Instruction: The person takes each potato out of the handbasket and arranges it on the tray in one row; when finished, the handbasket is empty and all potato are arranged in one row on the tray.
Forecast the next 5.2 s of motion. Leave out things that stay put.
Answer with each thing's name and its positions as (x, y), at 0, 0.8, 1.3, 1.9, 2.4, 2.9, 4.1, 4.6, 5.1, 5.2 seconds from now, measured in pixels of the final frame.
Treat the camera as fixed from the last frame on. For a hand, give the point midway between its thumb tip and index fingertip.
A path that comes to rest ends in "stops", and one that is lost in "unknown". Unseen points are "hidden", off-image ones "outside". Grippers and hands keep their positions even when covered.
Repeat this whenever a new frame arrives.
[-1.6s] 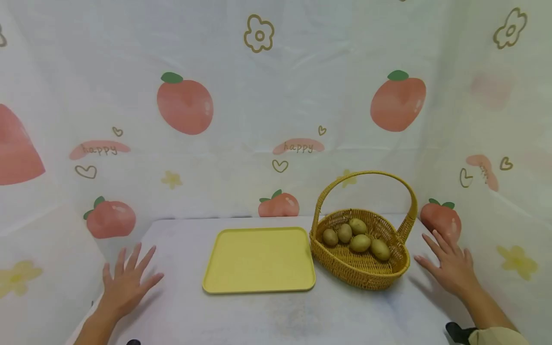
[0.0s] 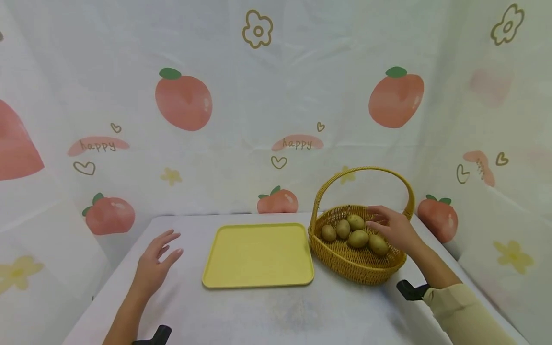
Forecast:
yellow-brown potato: (342, 229) (342, 229) (341, 229) (340, 225) (343, 226) (328, 235) (253, 259) (227, 262) (214, 263) (214, 263)
left hand: (176, 243) (206, 259) (208, 268) stops
right hand: (366, 217) (340, 223) (337, 229) (339, 224) (341, 229) (322, 238) (245, 264) (221, 264) (208, 264) (208, 264)

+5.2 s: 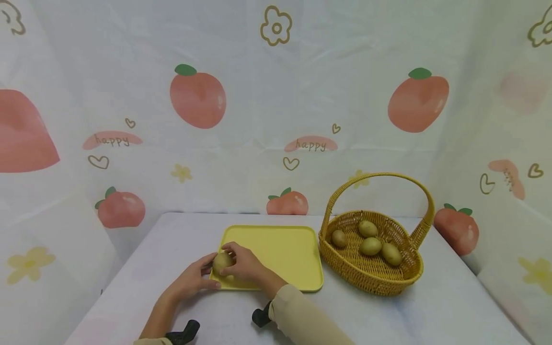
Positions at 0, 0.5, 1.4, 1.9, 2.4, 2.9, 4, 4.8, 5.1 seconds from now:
yellow-brown potato: (339, 239) (339, 239) (339, 239) (339, 239) (339, 239) (339, 239) (349, 230) (323, 242) (306, 248)
right hand: (217, 264) (233, 263) (303, 238) (332, 231) (332, 235) (336, 244) (345, 232) (319, 245) (299, 252)

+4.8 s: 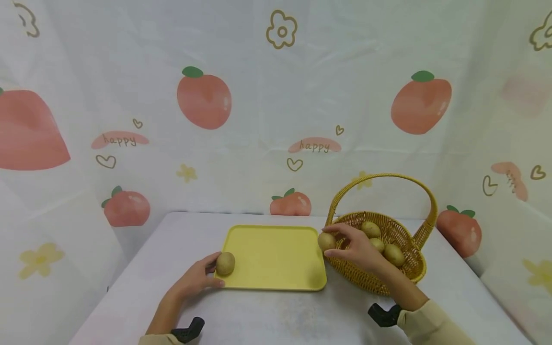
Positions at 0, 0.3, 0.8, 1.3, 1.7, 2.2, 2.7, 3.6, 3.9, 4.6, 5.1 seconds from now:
yellow-brown potato: (327, 241) (310, 248) (279, 262) (254, 265) (244, 265) stops
right hand: (323, 244) (304, 251) (273, 266) (248, 267) (237, 267) (244, 264) (262, 257) (327, 233) (346, 225) (357, 227) (362, 242)

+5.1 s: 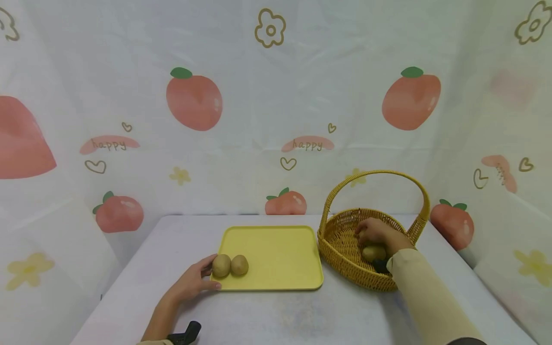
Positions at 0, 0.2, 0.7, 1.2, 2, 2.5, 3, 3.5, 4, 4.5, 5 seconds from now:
yellow-brown potato: (364, 231) (365, 230) (361, 226) (352, 231) (312, 245) (284, 252) (266, 264) (257, 265) stops
right hand: (357, 240) (357, 237) (353, 230) (346, 234) (305, 248) (277, 254) (259, 264) (249, 265) (264, 262) (293, 252) (327, 245)

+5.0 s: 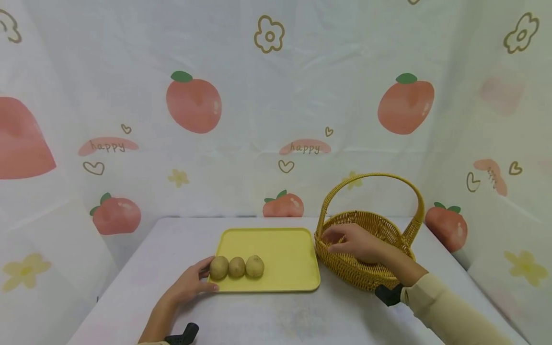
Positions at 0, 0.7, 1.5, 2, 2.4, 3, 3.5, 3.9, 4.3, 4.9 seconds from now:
yellow-brown potato: (369, 254) (369, 254) (368, 254) (363, 242) (359, 241) (330, 241) (299, 253) (282, 263) (274, 265) (273, 265)
right hand: (324, 246) (352, 244) (364, 253) (356, 243) (352, 239) (324, 243) (293, 255) (276, 265) (269, 266) (268, 265)

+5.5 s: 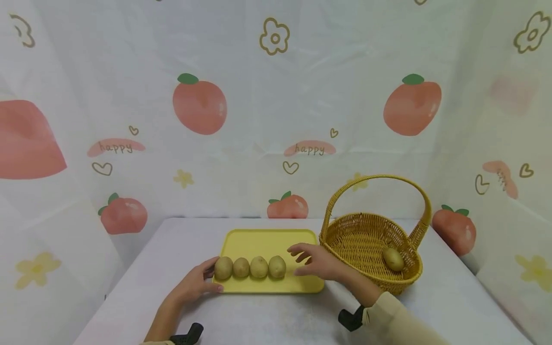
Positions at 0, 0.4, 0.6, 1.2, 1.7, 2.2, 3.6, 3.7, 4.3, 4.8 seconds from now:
yellow-brown potato: (393, 260) (393, 260) (393, 260) (393, 260) (393, 260) (391, 258) (354, 250) (349, 248) (314, 250) (296, 265)
right hand: (288, 264) (318, 256) (332, 250) (360, 245) (373, 253) (374, 264) (345, 251) (340, 249) (305, 252) (288, 265)

